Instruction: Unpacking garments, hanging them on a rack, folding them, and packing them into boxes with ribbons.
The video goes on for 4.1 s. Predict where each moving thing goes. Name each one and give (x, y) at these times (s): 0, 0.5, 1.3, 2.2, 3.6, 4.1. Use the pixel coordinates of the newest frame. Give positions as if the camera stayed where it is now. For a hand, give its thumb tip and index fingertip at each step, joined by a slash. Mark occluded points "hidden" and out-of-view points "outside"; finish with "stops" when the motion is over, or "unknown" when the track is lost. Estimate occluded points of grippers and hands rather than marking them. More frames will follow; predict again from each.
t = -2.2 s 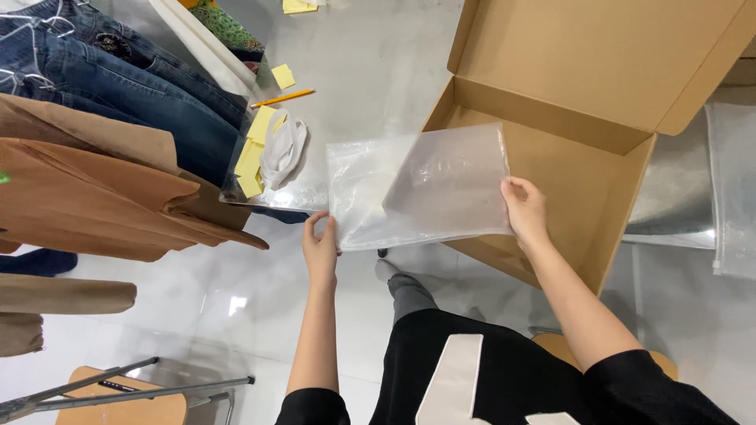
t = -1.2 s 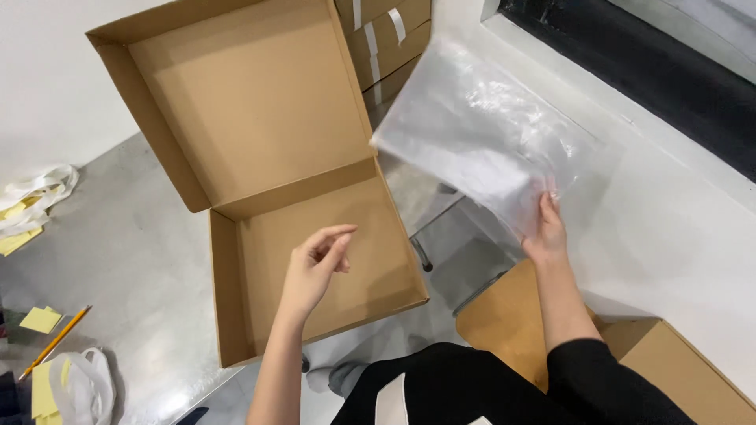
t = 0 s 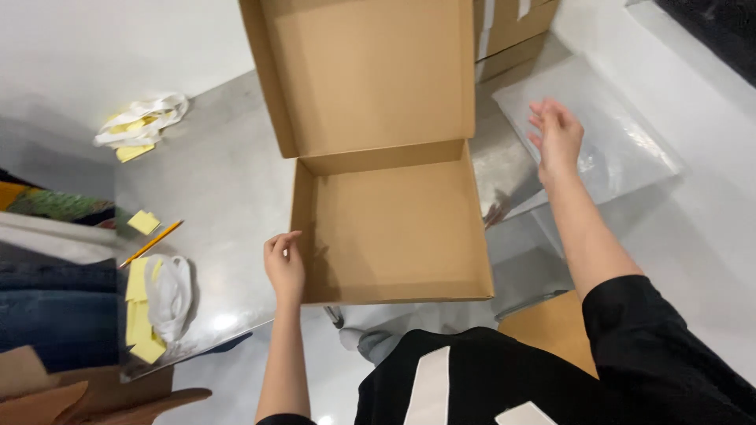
brown cardboard mailer box: (390, 218) (388, 222) (383, 196) (369, 182) (350, 163) (358, 171)
left hand: (293, 242)/(299, 233) (297, 277)/(301, 267) (302, 264)/(310, 252) (262, 264)/(269, 244) (165, 213)/(185, 182) (188, 230)/(213, 209)
right hand: (544, 105)/(545, 101) (454, 60)/(449, 55) (509, 149)/(500, 113) (482, 174)/(474, 153) (509, 68)/(500, 31) (514, 79)/(495, 77)

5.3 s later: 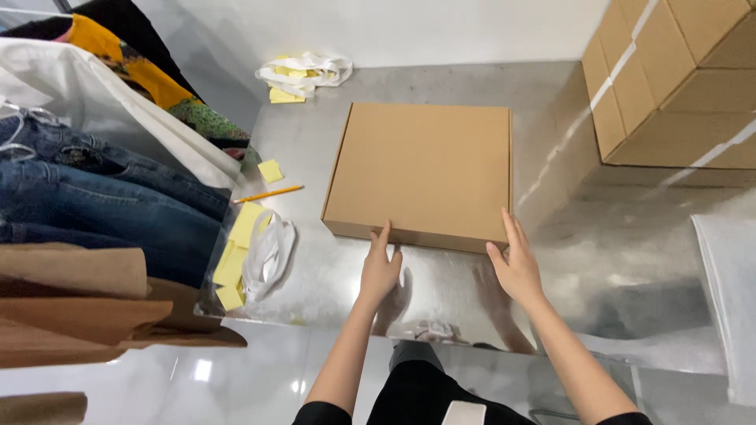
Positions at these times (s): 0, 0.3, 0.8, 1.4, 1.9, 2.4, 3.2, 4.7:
brown cardboard mailer box: (423, 171) (423, 121) (399, 89) (393, 87) (391, 89) (381, 106) stops
left hand: (397, 253)/(387, 221) (383, 189)/(384, 161) (363, 158)/(370, 131) (357, 155)/(363, 129) (358, 157)/(360, 129) (407, 201)/(409, 184) (529, 220)/(531, 201) outside
right hand: (490, 241)/(505, 207) (469, 184)/(485, 157) (452, 140)/(462, 112) (446, 137)/(457, 111) (440, 139)/(453, 112) (478, 195)/(494, 182) (607, 257)/(625, 232) (655, 253)/(643, 234)

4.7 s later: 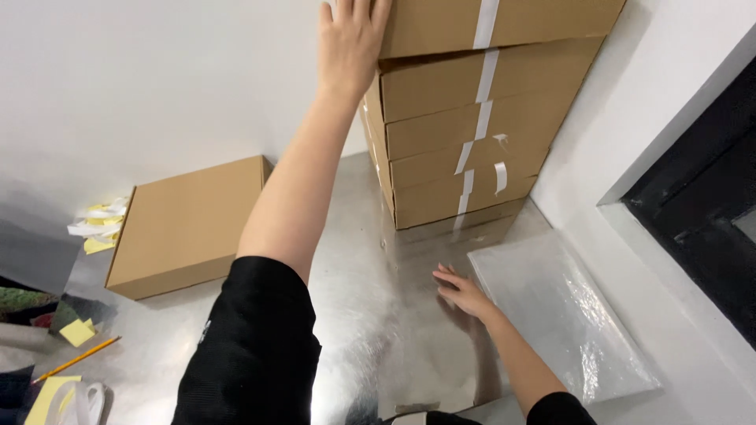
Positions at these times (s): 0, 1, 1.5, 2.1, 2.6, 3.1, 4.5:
brown cardboard mailer box: (496, 21) (385, 97) (257, 219) (263, 341) (290, 334) stops
white ribbon: (487, 21) (337, 112) (141, 222) (218, 352) (265, 350) (270, 346) (270, 346)
yellow paper note: hidden hidden hidden (244, 312) (284, 293) (303, 282) (14, 411)
left hand: (353, 39)/outside (195, 127)/(201, 78) (46, 313)/(49, 291) outside/(143, 424) outside (236, 402)/(220, 383) (2, 421)/outside
right hand: (441, 288)/(432, 273) (473, 219)/(491, 199) (375, 291)/(350, 254) (313, 345)/(321, 345) (363, 325)/(373, 318) (304, 274)/(306, 253) (134, 387)/(126, 377)

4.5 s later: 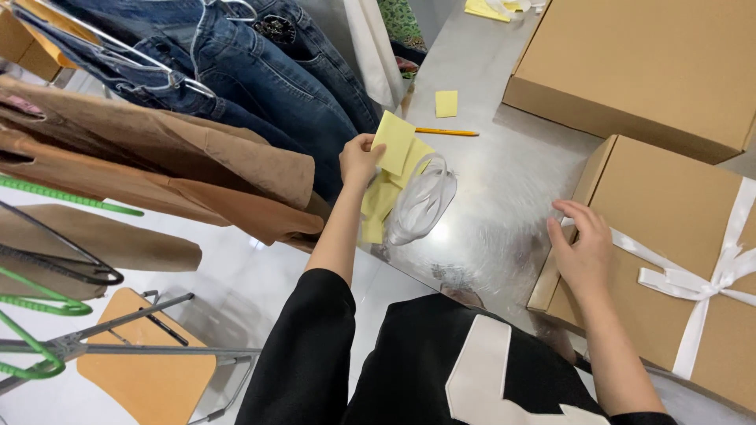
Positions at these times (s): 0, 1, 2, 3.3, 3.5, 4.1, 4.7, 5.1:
white ribbon: (711, 289) (711, 289) (715, 288) (707, 276) (713, 275) (753, 282) (741, 297) outside
yellow paper note: (393, 143) (412, 157) stops
left hand: (385, 146)/(378, 139) (403, 160)/(391, 148) (642, 252)/(641, 244) (670, 283)/(653, 277) (618, 262)/(605, 258) (665, 278)/(632, 246) (726, 280)/(714, 262) outside
right hand: (551, 219)/(552, 206) (551, 210)/(546, 207) (741, 293)/(734, 284) outside outside outside (731, 339)/(748, 337) outside

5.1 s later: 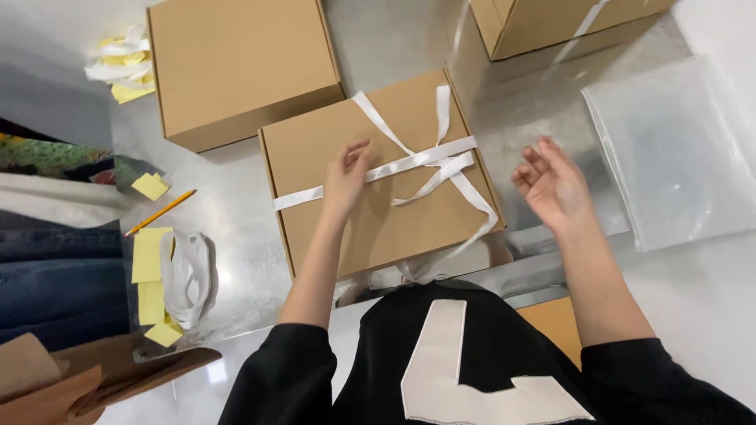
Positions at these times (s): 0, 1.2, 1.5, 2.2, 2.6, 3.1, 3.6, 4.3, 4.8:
brown cardboard mailer box: (378, 175) (378, 175) (380, 177) (407, 178) (436, 180) (451, 200) (483, 216) (472, 127) (463, 136)
white ribbon: (435, 159) (379, 177) (378, 173) (389, 173) (415, 162) (424, 180) (304, 186) (327, 268) (356, 279)
left hand: (368, 152)/(367, 140) (259, 218)/(251, 209) (288, 226)/(281, 224) (327, 258)/(286, 240) (341, 186)/(343, 166) (435, 186)/(433, 186) (279, 136)/(286, 131) (273, 225)/(279, 231) (359, 259)/(359, 262)
right hand: (541, 144)/(541, 143) (637, 150)/(647, 149) (526, 203)/(547, 189) (428, 230)/(438, 232) (468, 226)/(473, 225) (509, 220)/(520, 216) (587, 218)/(581, 217) (493, 180)/(512, 187) (486, 202)/(494, 203)

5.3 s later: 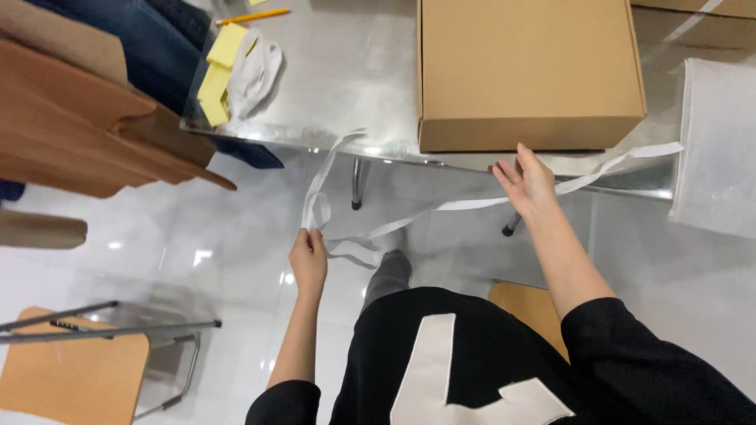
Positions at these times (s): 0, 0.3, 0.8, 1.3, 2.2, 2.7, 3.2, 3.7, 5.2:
white ribbon: (354, 242) (356, 283) (284, 365) (282, 323) (323, 318) (340, 284) (324, 296) (368, 289) (358, 293)
left hand: (316, 231)/(317, 242) (277, 283)/(284, 292) (222, 328)/(230, 320) (234, 333)/(244, 295) (296, 321)/(281, 330) (282, 329)/(370, 279) (247, 297)/(281, 248) (316, 267)/(342, 263) (304, 321)/(365, 274)
right hand: (518, 142)/(525, 153) (492, 211)/(496, 209) (399, 246)/(390, 243) (263, 327)/(250, 336) (283, 354)/(252, 323) (310, 319)/(272, 285) (358, 310)/(343, 340) (344, 367)/(324, 361) (341, 344)/(326, 316)

